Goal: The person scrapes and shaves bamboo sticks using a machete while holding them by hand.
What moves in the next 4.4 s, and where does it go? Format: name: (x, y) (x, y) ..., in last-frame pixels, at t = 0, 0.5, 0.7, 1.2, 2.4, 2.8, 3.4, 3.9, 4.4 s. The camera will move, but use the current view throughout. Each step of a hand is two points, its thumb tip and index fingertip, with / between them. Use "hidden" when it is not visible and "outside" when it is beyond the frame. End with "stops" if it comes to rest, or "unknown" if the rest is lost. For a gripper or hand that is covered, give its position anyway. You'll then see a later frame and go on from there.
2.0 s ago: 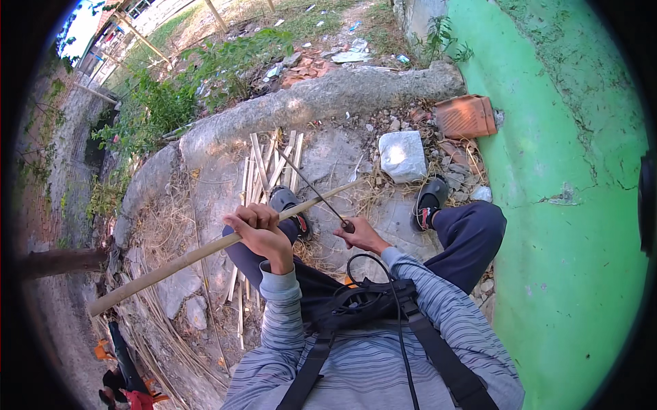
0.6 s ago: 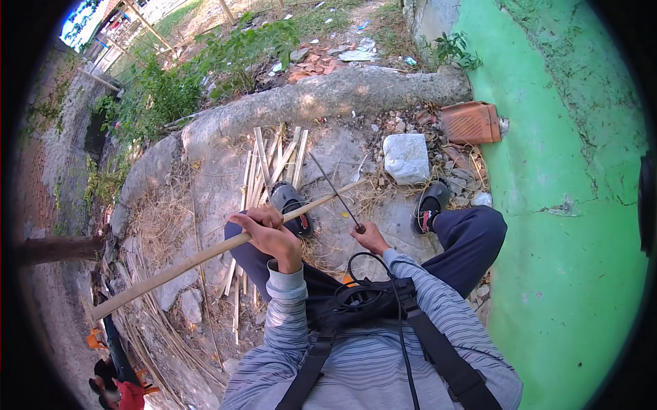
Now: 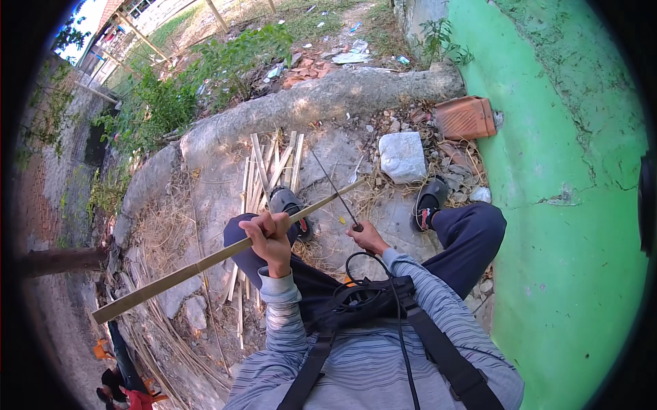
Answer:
long bamboo strip: (238, 246) (243, 251) (242, 260) (236, 242) (210, 251) (194, 280) (256, 199) (273, 203) (273, 205)
machete: (338, 194) (353, 196) (337, 192) (323, 191) (337, 181) (354, 188) (394, 181) (367, 183) (368, 175)
left hand: (236, 224)/(264, 236) (252, 229)/(268, 243) (261, 236)/(271, 247) (240, 214)/(262, 234) (121, 263)/(166, 278) (78, 329)/(112, 340) (195, 198)/(226, 207) (219, 198)/(248, 208) (222, 201)/(248, 206)
right hand: (347, 232)/(355, 236) (358, 228)/(362, 232) (354, 229)/(358, 232) (345, 225)/(351, 228) (354, 214)/(359, 218) (363, 219)/(368, 223) (378, 200)/(380, 211) (360, 217)/(366, 226) (367, 213)/(371, 217)

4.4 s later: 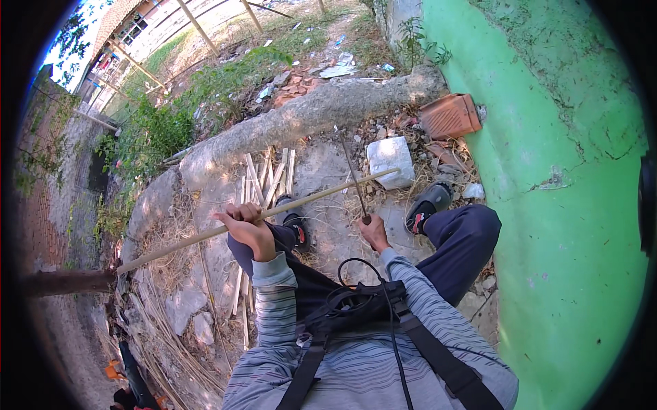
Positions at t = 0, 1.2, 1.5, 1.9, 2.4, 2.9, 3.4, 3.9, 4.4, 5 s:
long bamboo strip: (259, 216) (254, 219) (274, 245) (266, 235) (262, 237) (268, 235) stops
machete: (355, 182) (380, 186) (387, 187) (376, 189) (348, 187) (340, 186) (349, 182) (369, 179) (371, 178) (378, 179)
left hand: (212, 215)/(237, 219) (239, 205)/(250, 208) (292, 239)/(286, 221) (302, 231)/(305, 212) (284, 204)/(307, 219) (278, 201)/(294, 224) (273, 200)/(291, 224) (279, 200)/(292, 224) (281, 199)/(289, 224) (287, 201)/(291, 225)
right hand: (357, 220)/(362, 223) (372, 217)/(375, 222) (374, 212)/(377, 219) (370, 212)/(375, 218) (355, 219)/(363, 226) (353, 224)/(365, 228) (358, 219)/(365, 221) (371, 214)/(377, 219) (376, 214)/(380, 218) (380, 214)/(385, 217)

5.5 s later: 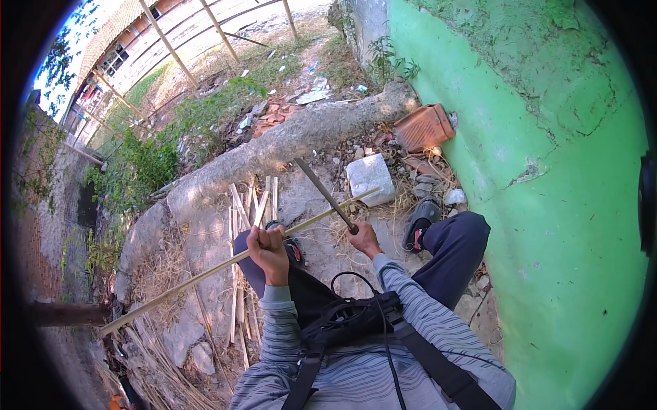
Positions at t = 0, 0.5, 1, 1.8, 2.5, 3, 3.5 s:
long bamboo strip: (248, 252) (225, 261) (210, 278) (209, 259) (251, 257) stops
machete: (327, 197) (328, 191) (311, 204) (378, 213) (329, 205) (339, 202) (340, 200)
left hand: (244, 229)/(255, 250) (207, 240)/(225, 265) (194, 254)/(214, 280) (197, 235)/(215, 257) (247, 230)/(264, 246) (242, 235)/(269, 244) (244, 235)/(270, 245)
right hand: (347, 230)/(354, 232) (341, 231)/(347, 233) (335, 236)/(341, 236) (369, 235)/(371, 241) (339, 236)/(348, 243) (346, 228)/(352, 245) (351, 225)/(354, 241)

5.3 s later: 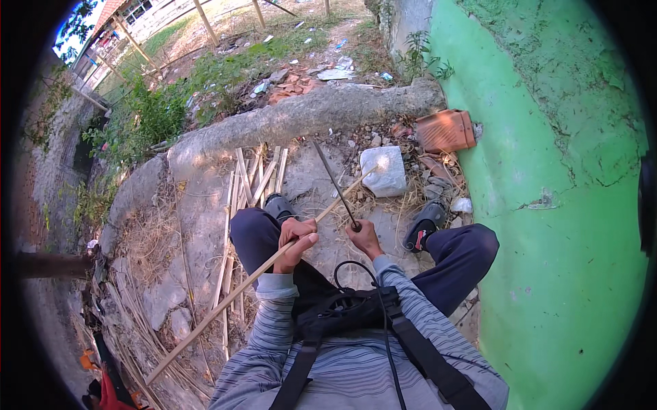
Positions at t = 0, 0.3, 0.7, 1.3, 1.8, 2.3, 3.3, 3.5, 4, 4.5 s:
long bamboo strip: (279, 253) (273, 255) (269, 259) (277, 256) (273, 258) (279, 257) (281, 261) (294, 268) (310, 278) (315, 273)
machete: (338, 189) (320, 198) (317, 195) (335, 190) (320, 192) (348, 184) (331, 191) (326, 192) (329, 207) (365, 201)
left hand: (315, 239)/(296, 241) (307, 233)/(295, 241) (304, 236)/(291, 244) (308, 236)/(295, 243) (308, 231)/(295, 242) (314, 234)/(300, 243) (319, 244)/(298, 243) (330, 257)/(308, 251) (342, 272)/(321, 268) (346, 269)/(325, 266)
right hand: (344, 228)/(350, 232) (338, 230)/(345, 234) (339, 226)/(345, 230) (347, 225)/(355, 229) (341, 227)/(347, 230) (351, 223)/(357, 227) (340, 227)/(349, 232) (338, 233)/(351, 239) (352, 237)/(361, 239) (362, 224)/(367, 228)

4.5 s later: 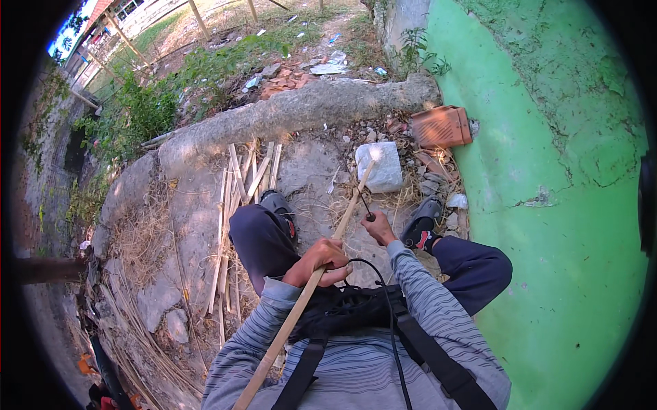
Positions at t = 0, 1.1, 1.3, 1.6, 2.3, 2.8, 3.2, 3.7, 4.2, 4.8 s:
long bamboo strip: (316, 275) (311, 275) (316, 274) (306, 270) (294, 246) (292, 241) (290, 237) (225, 241) (180, 267) (148, 335)
machete: (361, 198) (336, 186) (358, 182) (340, 178) (343, 167) (347, 170) (349, 169) (331, 162) (302, 150) (334, 148)
left hand: (348, 269)/(327, 267) (344, 267)/(323, 267) (346, 265)/(325, 267) (337, 260)/(318, 260) (317, 243)/(301, 246) (314, 242)/(301, 246) (311, 233)/(299, 241) (247, 203)/(248, 236) (176, 223)/(194, 260) (74, 335)/(121, 359)
right hand: (359, 221)/(364, 225) (350, 217)/(357, 220) (354, 210)/(359, 214) (347, 215)/(352, 219) (354, 203)/(360, 206) (357, 202)/(362, 205) (358, 202)/(364, 205) (345, 199)/(351, 201) (327, 198)/(333, 197) (345, 197)/(349, 197)

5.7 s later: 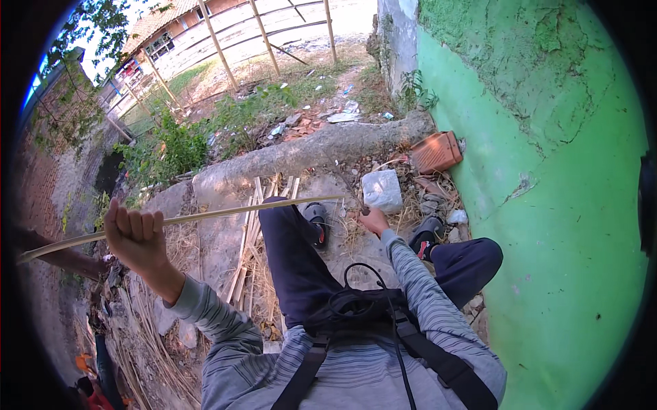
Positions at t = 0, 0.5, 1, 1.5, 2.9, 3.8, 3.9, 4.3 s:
long bamboo strip: (177, 220) (209, 190) (275, 149) (273, 156) (252, 165) (200, 222) (199, 225) (199, 213)
machete: (353, 190) (368, 246) (376, 257) (384, 242) (346, 253) (355, 265) (355, 266) (360, 273)
left hand: (113, 201)/(126, 233) (187, 162)/(195, 187) (277, 141)/(281, 158) (275, 150)/(281, 164) (256, 162)/(261, 177) (140, 209)/(170, 225) (142, 211)/(172, 228) (168, 192)/(194, 213)
right hand: (360, 218)/(365, 219) (376, 266)/(382, 269) (381, 275)/(389, 275) (388, 264)/(394, 266) (355, 267)/(360, 273) (338, 285)/(340, 282) (340, 284)/(342, 281) (375, 278)/(380, 276)

